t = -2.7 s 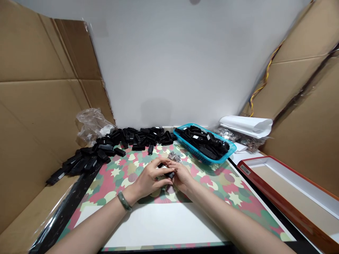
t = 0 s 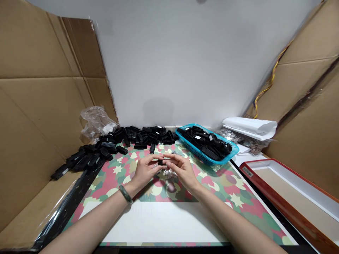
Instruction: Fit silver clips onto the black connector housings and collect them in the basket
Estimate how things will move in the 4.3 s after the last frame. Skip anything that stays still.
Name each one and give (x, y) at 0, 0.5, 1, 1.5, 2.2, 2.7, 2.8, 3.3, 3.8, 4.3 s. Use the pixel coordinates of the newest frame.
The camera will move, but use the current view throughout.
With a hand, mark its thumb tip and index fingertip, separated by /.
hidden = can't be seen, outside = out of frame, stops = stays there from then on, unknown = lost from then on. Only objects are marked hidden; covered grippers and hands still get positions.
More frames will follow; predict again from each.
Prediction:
black connector housing: (160, 162) (167, 171) (167, 174) (168, 175) (168, 174) (168, 171) (168, 171) (165, 167) (170, 162) (166, 163)
left hand: (164, 165)/(164, 160) (161, 165)/(161, 159) (162, 166)/(162, 161) (162, 166)/(162, 160) (162, 165)/(162, 161) (158, 159)/(161, 160) (159, 161)/(162, 159) (158, 164)/(159, 158) (163, 159)/(165, 158) (160, 157)/(160, 160)
right hand: (166, 162)/(162, 157) (163, 174)/(161, 165) (162, 176)/(159, 168) (165, 173)/(159, 165) (165, 173)/(159, 166) (167, 172)/(159, 164) (166, 172)/(159, 164) (165, 173)/(156, 168) (170, 155)/(168, 156) (168, 158)/(165, 159)

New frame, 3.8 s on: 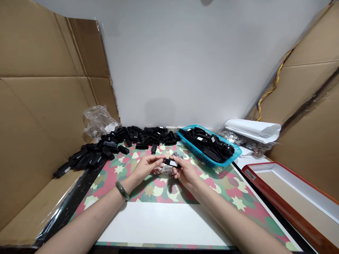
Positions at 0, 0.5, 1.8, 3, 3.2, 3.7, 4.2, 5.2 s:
black connector housing: (172, 163) (168, 164) (190, 137) hidden hidden hidden hidden hidden
black connector housing: (142, 147) (142, 147) (143, 151) (169, 165) (170, 164) (164, 163) (160, 161) (158, 161)
left hand: (165, 160)/(166, 159) (162, 157)/(162, 161) (143, 151)/(144, 148) (166, 161)/(169, 160) (170, 168)/(171, 162) (164, 165)/(166, 160) (166, 162)/(163, 158) (160, 161)/(163, 159)
right hand: (172, 156)/(170, 157) (170, 159)/(167, 160) (193, 147)/(190, 147) (171, 162)/(170, 158) (173, 161)/(171, 156) (171, 165)/(167, 160) (172, 162)/(169, 158) (177, 161)/(177, 163)

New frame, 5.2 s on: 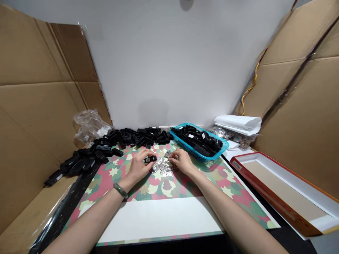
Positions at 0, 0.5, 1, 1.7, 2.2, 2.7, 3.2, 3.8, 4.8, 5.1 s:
black connector housing: (150, 159) (159, 159) (157, 160) (159, 161) (158, 162) (159, 162) (159, 162) (159, 162) (162, 163) (165, 160)
left hand: (153, 160)/(155, 158) (158, 161)/(158, 158) (160, 162)/(160, 157) (161, 164)/(160, 159) (162, 163)/(160, 159) (162, 164)/(160, 160) (163, 165)/(160, 160) (163, 165)/(161, 160) (163, 166)/(161, 160) (161, 162)/(162, 157)
right hand: (170, 159)/(170, 160) (164, 156)/(165, 157) (160, 160)/(161, 159) (162, 158)/(162, 159) (160, 160)/(161, 161) (160, 160)/(161, 161) (160, 159)/(161, 162) (159, 161)/(160, 162) (160, 160)/(162, 156) (162, 158)/(162, 157)

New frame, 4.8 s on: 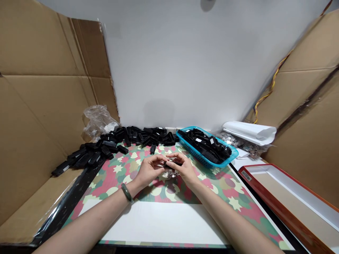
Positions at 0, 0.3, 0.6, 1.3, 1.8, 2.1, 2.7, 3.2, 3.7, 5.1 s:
left hand: (170, 168)/(167, 163) (168, 164)/(168, 159) (167, 163)/(168, 163) (166, 167)/(169, 162) (166, 167)/(168, 161) (165, 167)/(167, 161) (164, 166)/(166, 158) (162, 164)/(160, 157) (163, 157)/(163, 160) (168, 165)/(168, 156)
right hand: (167, 162)/(168, 158) (169, 160)/(168, 159) (170, 160)/(167, 160) (173, 164)/(170, 162) (168, 170)/(162, 169) (169, 170)/(162, 168) (165, 167)/(164, 159) (167, 170)/(165, 166) (165, 164)/(166, 167) (170, 157)/(168, 178)

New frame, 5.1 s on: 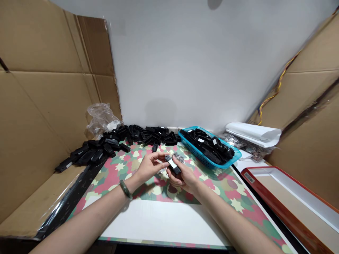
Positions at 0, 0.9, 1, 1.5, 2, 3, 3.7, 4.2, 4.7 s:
black connector housing: (173, 166) (163, 165) (162, 161) (157, 159) (158, 160) (157, 159) (163, 161) (165, 163) (165, 163)
left hand: (171, 164)/(170, 156) (171, 167)/(172, 158) (167, 163)/(170, 158) (160, 160)/(164, 157) (160, 161)/(164, 157) (159, 160)/(163, 157) (160, 163)/(165, 160) (162, 164)/(167, 161) (162, 164)/(167, 161)
right hand: (172, 157)/(170, 177) (172, 157)/(172, 167) (171, 157)/(170, 166) (168, 170)/(168, 171) (165, 168)/(164, 170) (171, 163)/(172, 165) (170, 161)/(171, 162) (170, 161)/(168, 160) (168, 164)/(166, 155)

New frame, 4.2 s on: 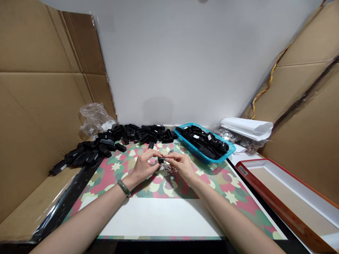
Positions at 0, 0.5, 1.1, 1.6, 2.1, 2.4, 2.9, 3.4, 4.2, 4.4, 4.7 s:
black connector housing: (160, 160) (161, 161) (160, 161) (167, 164) (167, 167) (167, 167) (166, 165) (164, 167) (166, 157) stops
left hand: (157, 161)/(162, 158) (158, 162)/(162, 158) (159, 163)/(161, 159) (162, 164)/(161, 156) (160, 165)/(160, 156) (161, 165)/(161, 156) (161, 166)/(163, 160) (156, 160)/(158, 158) (159, 152)/(161, 154) (161, 154)/(161, 158) (161, 155)/(162, 158)
right hand: (165, 159)/(163, 158) (163, 161)/(162, 152) (162, 164)/(160, 151) (165, 164)/(161, 161) (164, 167)/(160, 162) (164, 167)/(160, 162) (164, 166)/(159, 158) (164, 168)/(156, 160) (167, 155)/(168, 147) (168, 153)/(165, 151) (169, 153)/(165, 152)

